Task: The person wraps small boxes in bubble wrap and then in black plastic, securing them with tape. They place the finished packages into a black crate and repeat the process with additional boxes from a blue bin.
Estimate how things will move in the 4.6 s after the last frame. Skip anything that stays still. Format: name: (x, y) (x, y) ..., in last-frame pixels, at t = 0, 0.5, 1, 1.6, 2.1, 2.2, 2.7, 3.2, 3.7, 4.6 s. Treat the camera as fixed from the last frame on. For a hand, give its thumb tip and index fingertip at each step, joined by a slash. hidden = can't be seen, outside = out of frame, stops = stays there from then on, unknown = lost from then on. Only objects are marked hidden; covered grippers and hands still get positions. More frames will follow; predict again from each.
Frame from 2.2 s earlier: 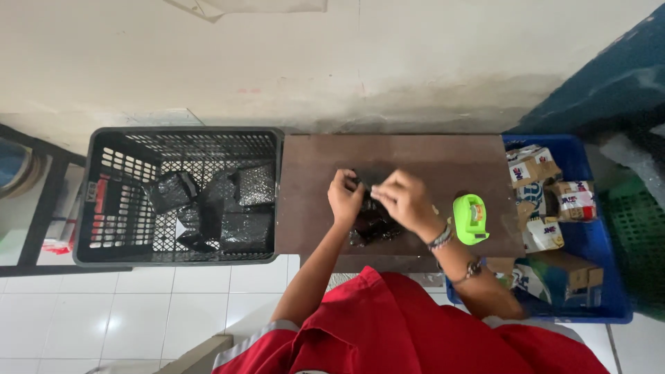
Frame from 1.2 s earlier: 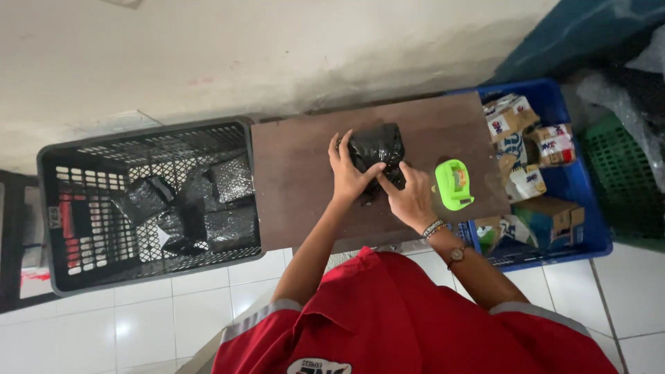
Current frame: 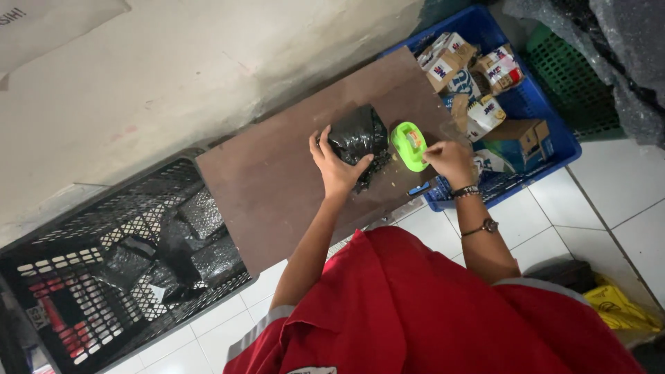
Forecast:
black plastic-wrapped box: (359, 139) (357, 139) (358, 138) (356, 132) (356, 136) (356, 137) (355, 136) (355, 136) (357, 134) (339, 150)
left hand: (372, 158)/(327, 127) (371, 157)/(326, 127) (371, 156)/(327, 126) (370, 155)/(324, 127) (368, 154)/(325, 127) (368, 154)/(325, 127) (370, 155)/(326, 129) (363, 150)/(327, 128) (365, 150)/(327, 127) (328, 156)/(307, 139)
right hand: (423, 154)/(428, 154) (427, 156)/(428, 157) (427, 167)/(446, 142) (431, 163)/(448, 141) (376, 163)/(393, 149) (373, 161)/(389, 147) (369, 155)/(386, 145) (368, 157)/(386, 145) (369, 155)/(386, 144) (378, 171)/(371, 162)

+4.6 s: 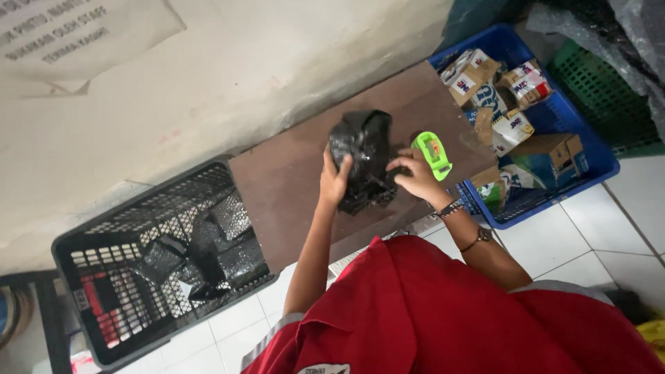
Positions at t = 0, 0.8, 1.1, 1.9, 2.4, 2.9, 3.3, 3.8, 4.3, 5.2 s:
black plastic-wrapped box: (362, 154) (377, 155) (363, 158) (357, 166) (353, 156) (354, 166) (353, 168) (349, 162) (350, 163) (364, 154)
left hand: (350, 159)/(331, 142) (368, 203)/(345, 157) (374, 204)/(347, 152) (332, 155)/(330, 154) (328, 183)/(321, 150) (354, 184)/(344, 165) (330, 167)/(334, 176) (362, 194)/(365, 183) (376, 190)/(367, 159) (366, 177)/(353, 143)
right hand: (399, 177)/(392, 167) (411, 152)/(402, 148) (387, 191)/(394, 143) (364, 210)/(388, 148) (365, 189)/(388, 150) (368, 174)/(369, 167) (362, 175)/(370, 151) (363, 171)/(372, 132) (334, 139)/(336, 122) (366, 170)/(363, 163)

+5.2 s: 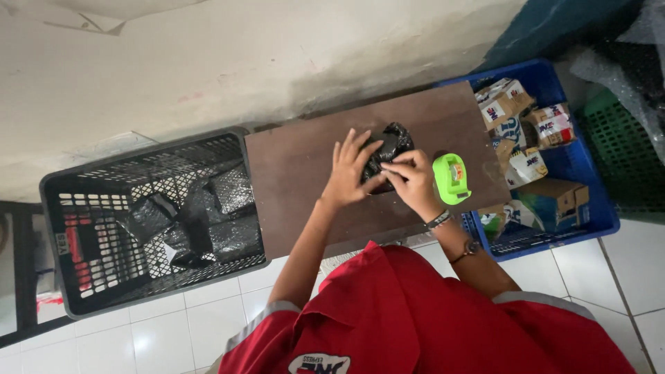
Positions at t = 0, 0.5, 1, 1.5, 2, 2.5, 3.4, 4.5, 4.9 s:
black plastic-wrapped box: (387, 156) (392, 163) (389, 166) (408, 159) (424, 156) (421, 152) (407, 154) (390, 166) (383, 168)
left hand: (383, 179)/(378, 143) (376, 171)/(383, 152) (371, 176)/(379, 153) (401, 166)/(389, 144) (420, 166)/(406, 139) (418, 161)/(401, 135) (367, 182)/(363, 166) (385, 191)/(372, 137) (373, 201)/(353, 138)
right hand: (384, 172)/(383, 164) (388, 186)/(390, 177) (384, 202)/(381, 183) (474, 186)/(476, 179) (464, 189)/(470, 188) (461, 185)/(466, 186) (404, 193)/(443, 144) (411, 143)/(419, 145) (400, 139)/(413, 141)

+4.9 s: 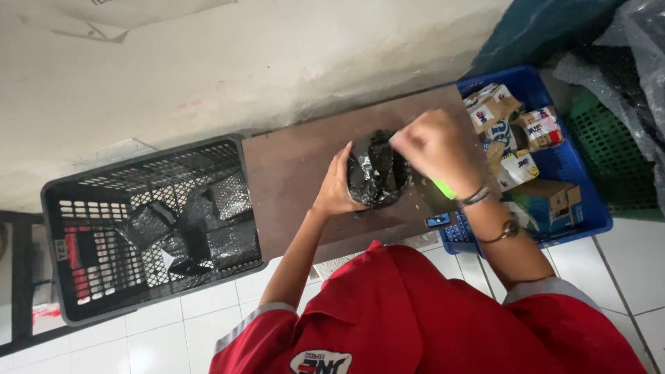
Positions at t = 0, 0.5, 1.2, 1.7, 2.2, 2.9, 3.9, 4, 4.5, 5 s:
black plastic-wrapped box: (377, 170) (369, 171) (370, 170) (371, 171) (387, 170) (379, 167) (374, 158) (370, 157) (368, 163) (358, 172)
left hand: (368, 204)/(348, 142) (371, 201)/(341, 147) (377, 208)/(340, 157) (376, 208)/(341, 164) (374, 211)/(342, 171) (375, 212)/(371, 185) (375, 187)/(367, 182) (374, 188)/(365, 180) (368, 177)/(356, 187) (358, 170)/(333, 160)
right hand: (393, 142)/(406, 144) (369, 159)/(378, 148) (361, 159)/(347, 135) (367, 170)/(352, 136) (405, 214)/(406, 171) (392, 195)/(400, 177) (387, 180)/(393, 178) (382, 184)/(388, 181) (378, 177)/(402, 156) (354, 158)/(359, 154)

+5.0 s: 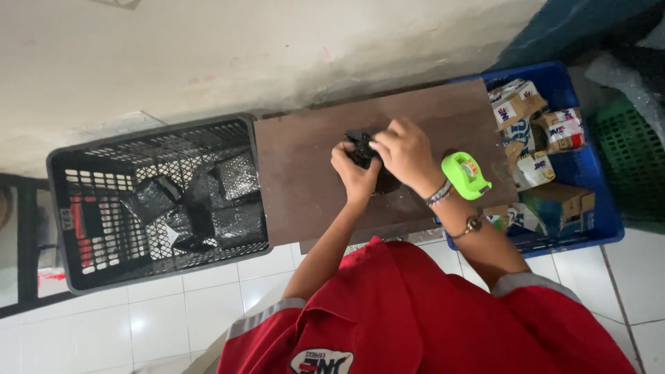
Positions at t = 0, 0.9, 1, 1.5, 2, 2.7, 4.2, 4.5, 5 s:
black plastic-wrapped box: (375, 161) (385, 148) (389, 147) (393, 147) (391, 146) (397, 153) (406, 150) stops
left hand: (374, 158)/(349, 145) (373, 150)/(367, 140) (378, 144)/(372, 135) (382, 151)/(386, 148) (377, 156)/(381, 141) (386, 161)/(402, 152) (382, 151)/(384, 116) (386, 156)/(402, 141) (386, 154)/(403, 141)
right hand: (373, 146)/(379, 142) (403, 154)/(406, 130) (403, 146)/(406, 133) (408, 166)/(413, 158) (395, 155)/(393, 149) (414, 182)/(426, 167) (499, 185)/(500, 183) (486, 184)/(489, 182) (483, 187)/(487, 184)

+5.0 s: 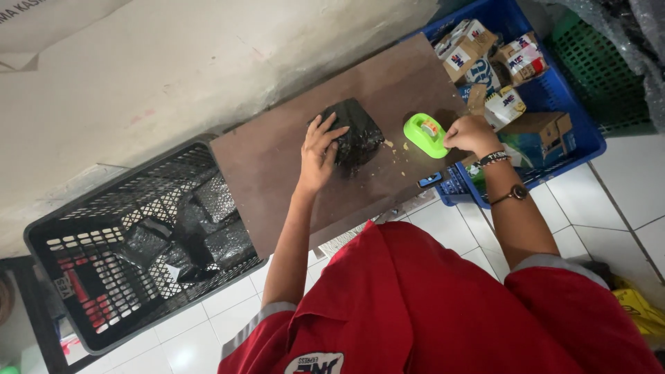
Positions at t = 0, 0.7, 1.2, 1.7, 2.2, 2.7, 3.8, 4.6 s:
left hand: (333, 145)/(344, 128) (333, 143)/(343, 127) (334, 144)/(344, 128) (333, 145)/(345, 129) (334, 144)/(344, 128) (337, 144)/(348, 130) (341, 150)/(352, 133) (361, 157)/(371, 151)
right hand: (445, 144)/(448, 140) (444, 138)/(447, 134) (442, 134)/(446, 130) (441, 127)/(445, 126) (442, 131)/(445, 130) (445, 140)/(445, 144) (389, 161)/(384, 159) (381, 153)/(381, 154)

